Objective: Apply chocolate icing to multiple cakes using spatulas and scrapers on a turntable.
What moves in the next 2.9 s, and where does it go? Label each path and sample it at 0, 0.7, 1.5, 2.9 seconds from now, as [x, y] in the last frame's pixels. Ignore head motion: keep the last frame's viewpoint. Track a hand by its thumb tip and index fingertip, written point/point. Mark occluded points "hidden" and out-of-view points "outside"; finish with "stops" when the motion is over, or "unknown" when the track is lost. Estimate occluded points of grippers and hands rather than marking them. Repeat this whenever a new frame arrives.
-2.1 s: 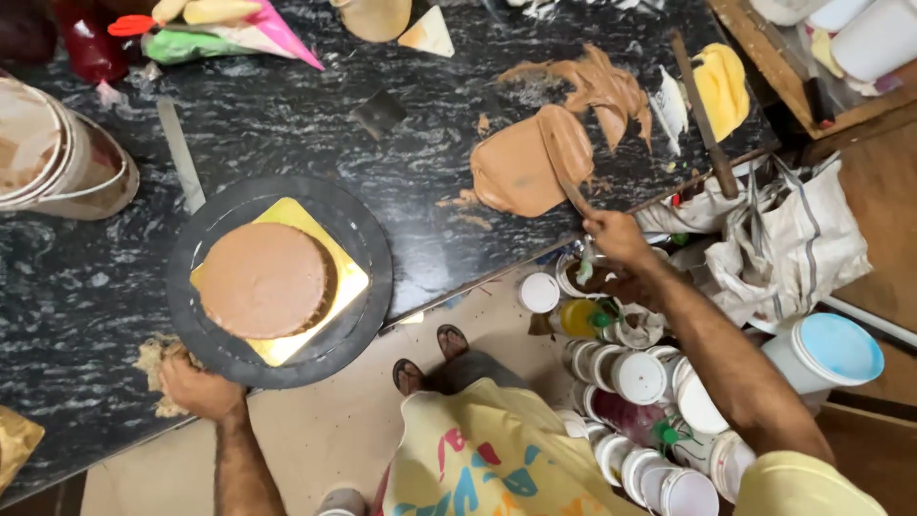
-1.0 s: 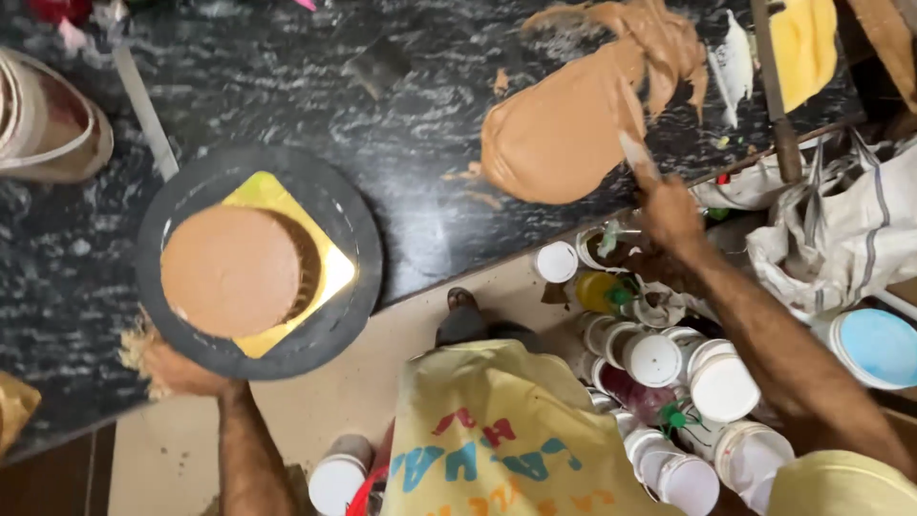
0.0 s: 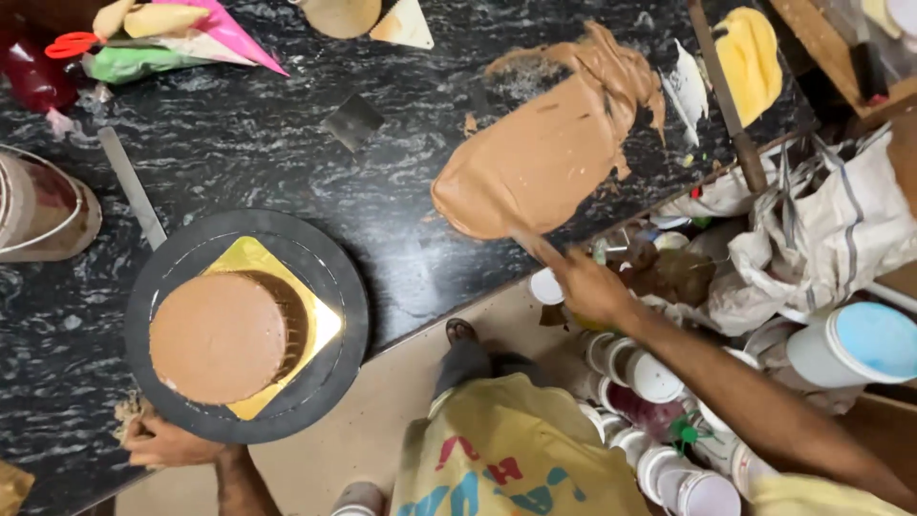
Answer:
blue-handled icing spatula: [527, 239] [512, 243] [596, 198] [544, 238]
crumpled beige rag: [130, 419] [150, 420] [144, 412] [135, 428]
left hand: [174, 394]/[162, 406] [204, 391]/[180, 405] [193, 388]/[177, 406] [179, 405]/[161, 413]
right hand: [584, 253]/[581, 251] [582, 252]/[566, 227] [603, 236]/[600, 230] [572, 285]/[558, 256]

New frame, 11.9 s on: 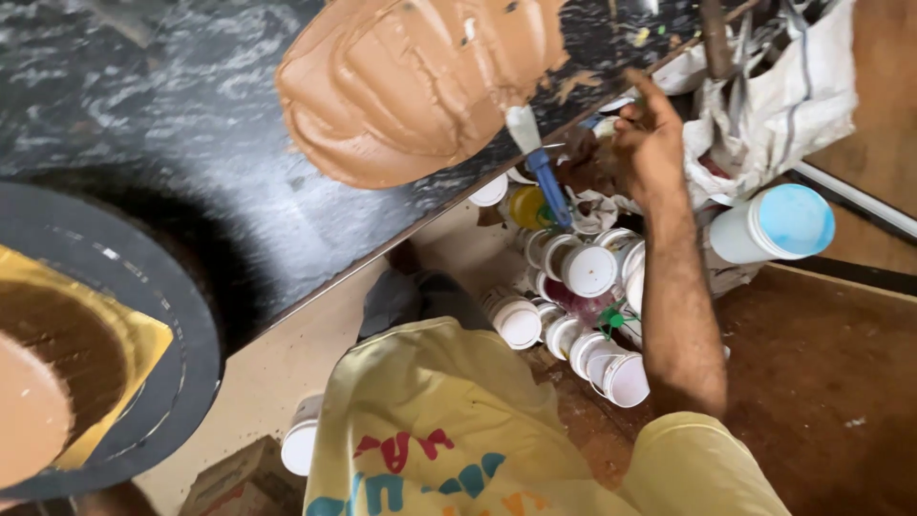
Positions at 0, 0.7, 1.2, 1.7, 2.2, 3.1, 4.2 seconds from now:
blue-handled icing spatula: [519, 118] [519, 118] [524, 83] [541, 64] [469, 99] [590, 21] [436, 113]
right hand: [616, 144]/[626, 77] [660, 66]/[677, 55] [548, 149]/[559, 89] [543, 153]/[529, 118] [478, 164]/[470, 145] [597, 93]/[599, 69] [474, 188]/[457, 142]

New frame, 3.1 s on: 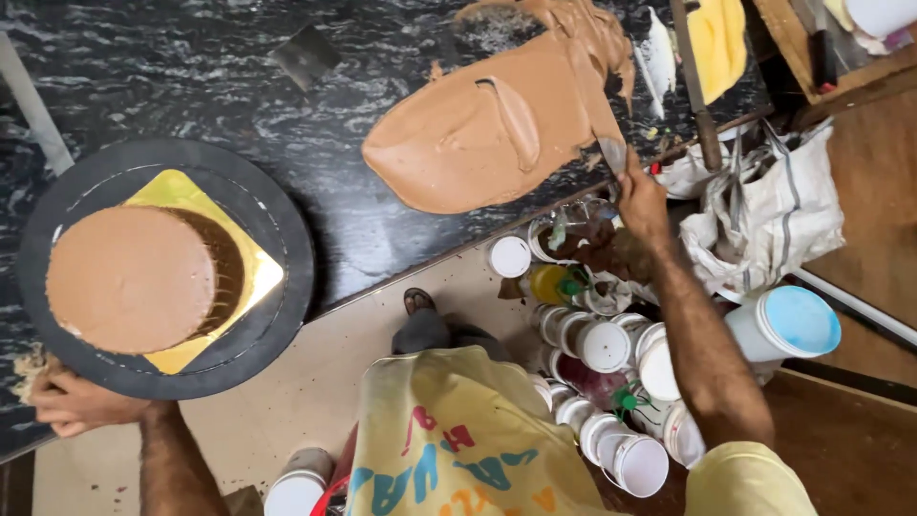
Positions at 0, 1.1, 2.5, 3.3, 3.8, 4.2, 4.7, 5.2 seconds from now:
blue-handled icing spatula: [606, 132] [486, 183] [474, 257] [475, 220] [467, 185] [408, 254] [474, 182] [474, 182]
crumpled beige rag: [30, 373] [38, 366] [47, 374] [68, 359] [23, 427] [69, 395] [314, 403] [330, 416]
left hand: [103, 347]/[74, 360] [95, 334]/[71, 346] [99, 342]/[78, 359] [112, 337]/[91, 347] [105, 348]/[89, 361] [63, 399]/[69, 395] [281, 411]/[297, 386] [309, 397]/[330, 381]
right hand: [613, 177]/[615, 162] [514, 239]/[505, 201] [525, 290]/[517, 270] [509, 264]/[501, 256] [496, 230]/[495, 207] [476, 286]/[463, 257] [452, 248]/[460, 218] [370, 442]/[346, 430]

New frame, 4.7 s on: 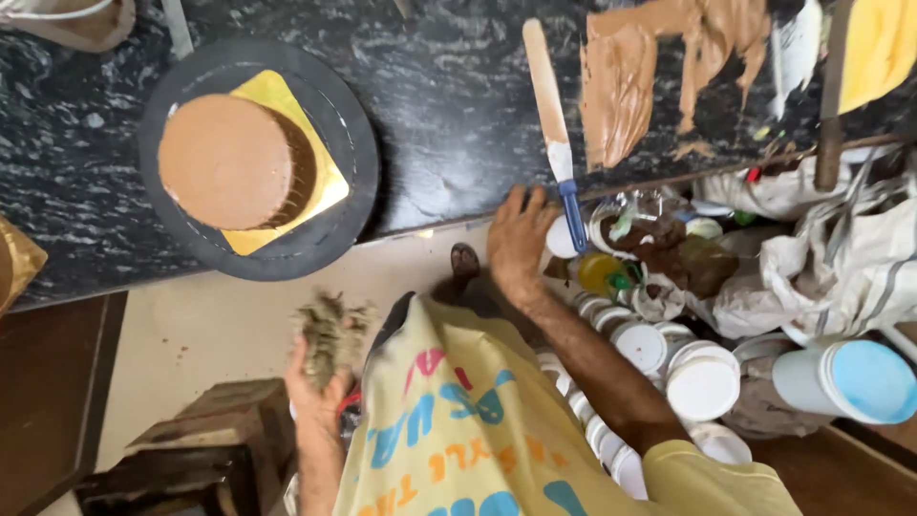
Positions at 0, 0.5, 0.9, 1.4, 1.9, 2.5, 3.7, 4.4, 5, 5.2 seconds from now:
crumpled beige rag: [330, 337] [342, 352] [270, 429] [329, 401] [317, 404] [166, 359] hidden hidden hidden hidden
left hand: [299, 337]/[318, 317] [328, 328]/[351, 319] [215, 437]/[245, 407] [345, 393]/[278, 389] [259, 415]/[285, 383] [150, 466]/[171, 384] [352, 370]/[342, 362] [322, 388]/[333, 377] [396, 309]/[392, 306] [449, 301]/[440, 296]
right hand: [497, 222]/[512, 193] [372, 387]/[354, 370] [438, 327]/[419, 310] [325, 375]/[318, 355] [284, 388]/[283, 366] [179, 332]/[184, 318] [413, 237]/[422, 220] [561, 356]/[565, 345] [629, 441]/[635, 436] [631, 440]/[635, 437]

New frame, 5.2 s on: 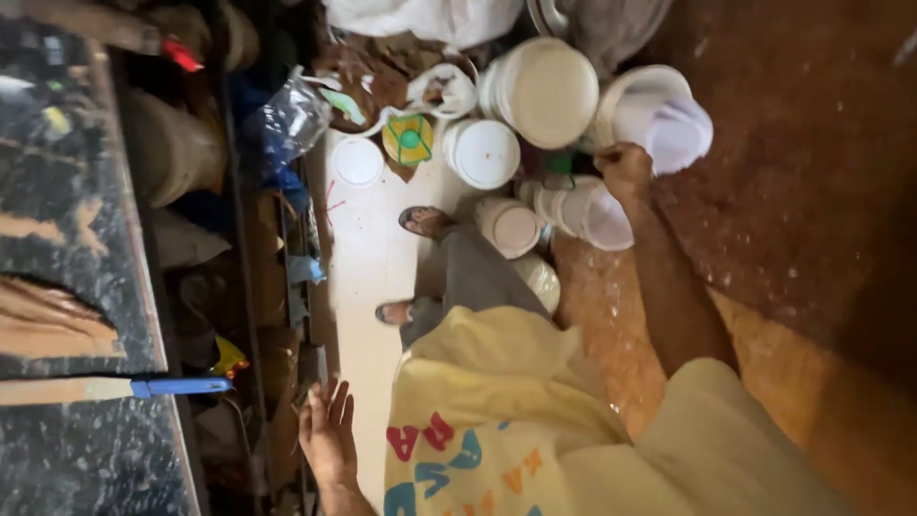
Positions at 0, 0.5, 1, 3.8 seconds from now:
white paper sheet: hidden [631, 123] [618, 124] [397, 387]
left hand: [310, 400]/[319, 387] [283, 408]/[291, 405] [285, 396]/[289, 395] [292, 467]/[323, 409]
right hand: [599, 158]/[599, 150] [610, 135]/[618, 129] [603, 134]/[622, 129] [472, 371]/[449, 330]

